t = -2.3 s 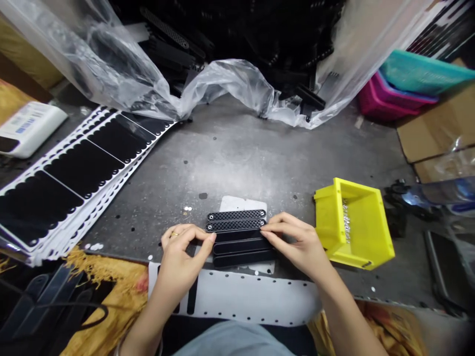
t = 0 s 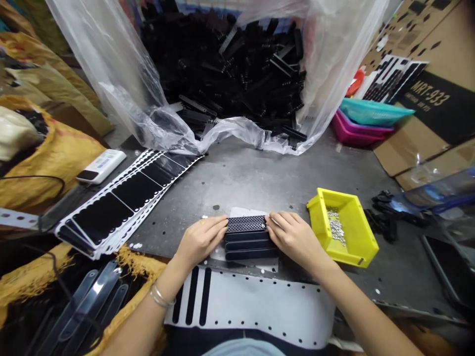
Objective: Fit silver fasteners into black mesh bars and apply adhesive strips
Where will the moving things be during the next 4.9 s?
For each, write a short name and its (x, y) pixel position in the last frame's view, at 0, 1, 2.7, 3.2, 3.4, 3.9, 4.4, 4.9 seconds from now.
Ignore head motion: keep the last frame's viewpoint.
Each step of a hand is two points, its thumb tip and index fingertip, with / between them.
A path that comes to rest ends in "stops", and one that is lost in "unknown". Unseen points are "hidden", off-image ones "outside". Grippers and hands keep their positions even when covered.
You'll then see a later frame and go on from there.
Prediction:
sheet of black adhesive strips: hidden hidden (290, 306) (251, 303) (246, 316) (221, 298) (215, 295) (233, 306)
black adhesive strip: hidden hidden hidden hidden hidden hidden (335, 265) (237, 223)
left hand: (223, 229)/(230, 223) (228, 236)/(234, 226) (262, 332)/(245, 318) unknown
right hand: (269, 226)/(261, 220) (270, 220)/(265, 223) (375, 282)/(399, 259) (305, 297)/(297, 249) (309, 308)/(302, 280) (300, 289)/(300, 275) (341, 262)/(333, 255) (230, 226)/(226, 226)

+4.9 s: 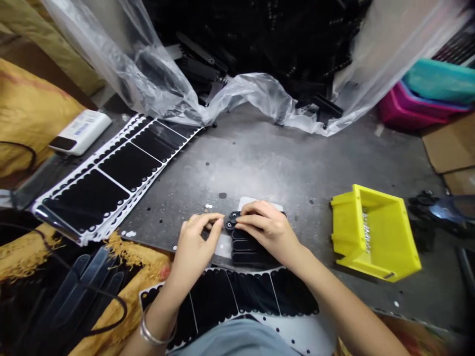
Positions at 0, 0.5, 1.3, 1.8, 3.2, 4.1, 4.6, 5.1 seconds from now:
stack of black mesh bars: (251, 243) (251, 243) (251, 243) (251, 243) (251, 243) (251, 243) (251, 243) (301, 247)
black adhesive strip: hidden hidden hidden hidden (321, 246) (253, 215) (257, 213) hidden
left hand: (219, 220)/(223, 220) (224, 224)/(227, 227) (226, 222)/(222, 230) (276, 270)/(282, 255) (262, 252)/(268, 245) (231, 212)/(233, 216) (234, 213)/(232, 211) (298, 280)/(273, 200)
right hand: (239, 225)/(233, 223) (234, 231)/(229, 228) (276, 224)/(270, 224) (320, 287)/(311, 271) (314, 248)/(310, 227) (266, 218)/(259, 213) (288, 212)/(283, 204) (309, 292)/(324, 195)

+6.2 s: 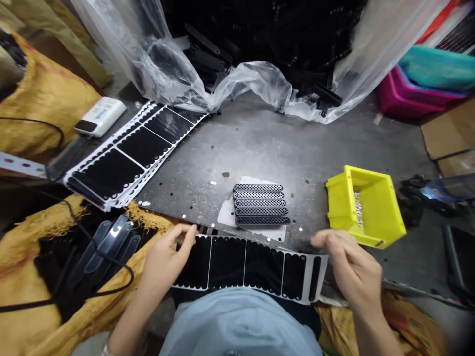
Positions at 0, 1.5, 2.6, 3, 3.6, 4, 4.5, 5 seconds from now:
white backing sheet: hidden (272, 282) (273, 264) (290, 275) (260, 266) (260, 266) (260, 266) (274, 269)
black adhesive strip: hidden (268, 243) (258, 217) (263, 218) stops
black adhesive strip: hidden (222, 271) (222, 271) (231, 280) (253, 218) (252, 215) (257, 211) (262, 210)
left hand: (204, 229)/(201, 221) (239, 238)/(238, 241) (236, 217)/(232, 223) (242, 226)/(231, 222) (232, 209)/(234, 210) (235, 209)/(234, 215) (236, 207)/(232, 214) (236, 216)/(231, 211)
right hand: (324, 237)/(309, 236) (294, 248)/(289, 234) (283, 221)/(276, 217) (253, 260)/(246, 247) (252, 214)/(243, 210) (258, 215)/(252, 209) (282, 208)/(277, 209) (254, 237)/(248, 228)

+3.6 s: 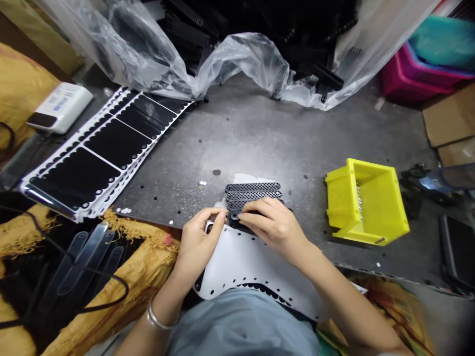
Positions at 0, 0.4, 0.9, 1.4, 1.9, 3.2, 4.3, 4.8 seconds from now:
white backing sheet: (256, 269) (256, 269) (256, 269) (272, 278) (265, 266) (255, 263) (270, 274) hidden
black adhesive strip: (249, 219) (248, 216) (252, 213) (258, 214) (258, 214) (258, 214) (258, 214) hidden
black adhesive strip: hidden hidden hidden (226, 282) (200, 275) (249, 204) (256, 202) (256, 202)
left hand: (224, 215)/(227, 214) (228, 213)/(227, 219) (229, 211)/(225, 219) (228, 227)/(223, 219) (205, 230)/(199, 226) (223, 201)/(227, 208) (219, 251)/(219, 246) (252, 287)/(260, 269)
right hand: (246, 219)/(237, 215) (254, 220)/(247, 214) (280, 211)/(274, 211) (249, 249)/(242, 240) (241, 295)/(234, 285) (247, 209)/(239, 208) (295, 254)/(291, 241) unknown

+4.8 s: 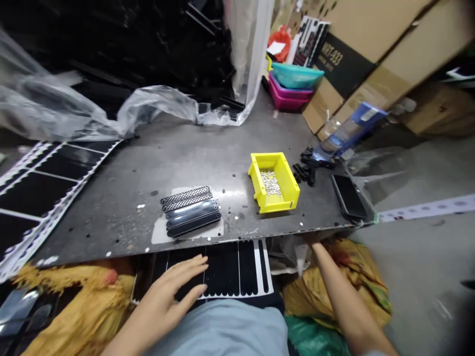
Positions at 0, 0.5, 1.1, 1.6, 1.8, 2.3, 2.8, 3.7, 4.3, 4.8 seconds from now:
sheet of black adhesive strips: (208, 271) (210, 279) (208, 249) (191, 253) (194, 252) (200, 258) (200, 258) (200, 258) (199, 260) (192, 265)
black adhesive strip: (263, 265) (263, 265) (263, 248) (272, 231) (275, 225) (173, 204) (173, 206) (179, 200) (187, 198) (187, 198)
left hand: (199, 286)/(206, 267) (188, 285)/(194, 266) (181, 253)/(184, 242) (248, 219)/(256, 222) (244, 218)/(253, 216) (153, 218)/(158, 215) (161, 211)/(164, 217) (164, 213)/(160, 209) (187, 231)/(177, 203) (237, 230)/(241, 237)

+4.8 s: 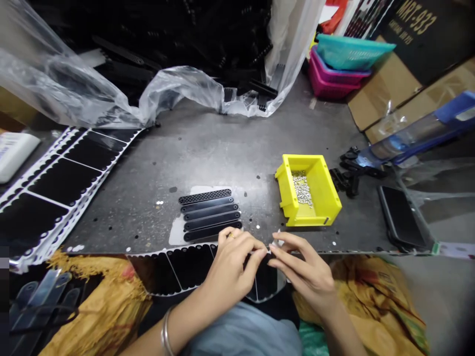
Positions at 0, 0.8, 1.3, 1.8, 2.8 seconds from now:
sheet of black adhesive strips: (208, 269) (218, 274) stops
black adhesive strip: (272, 267) (190, 199) (193, 201) (201, 198) hidden
left hand: (263, 248)/(267, 257) (199, 225)/(203, 222) (175, 201)/(185, 202) (181, 199)/(184, 204) (221, 243)/(207, 192)
right hand: (279, 262)/(270, 249) (196, 203)/(191, 203) (188, 204)/(184, 205) (209, 196)/(205, 193) (223, 208)/(217, 182)

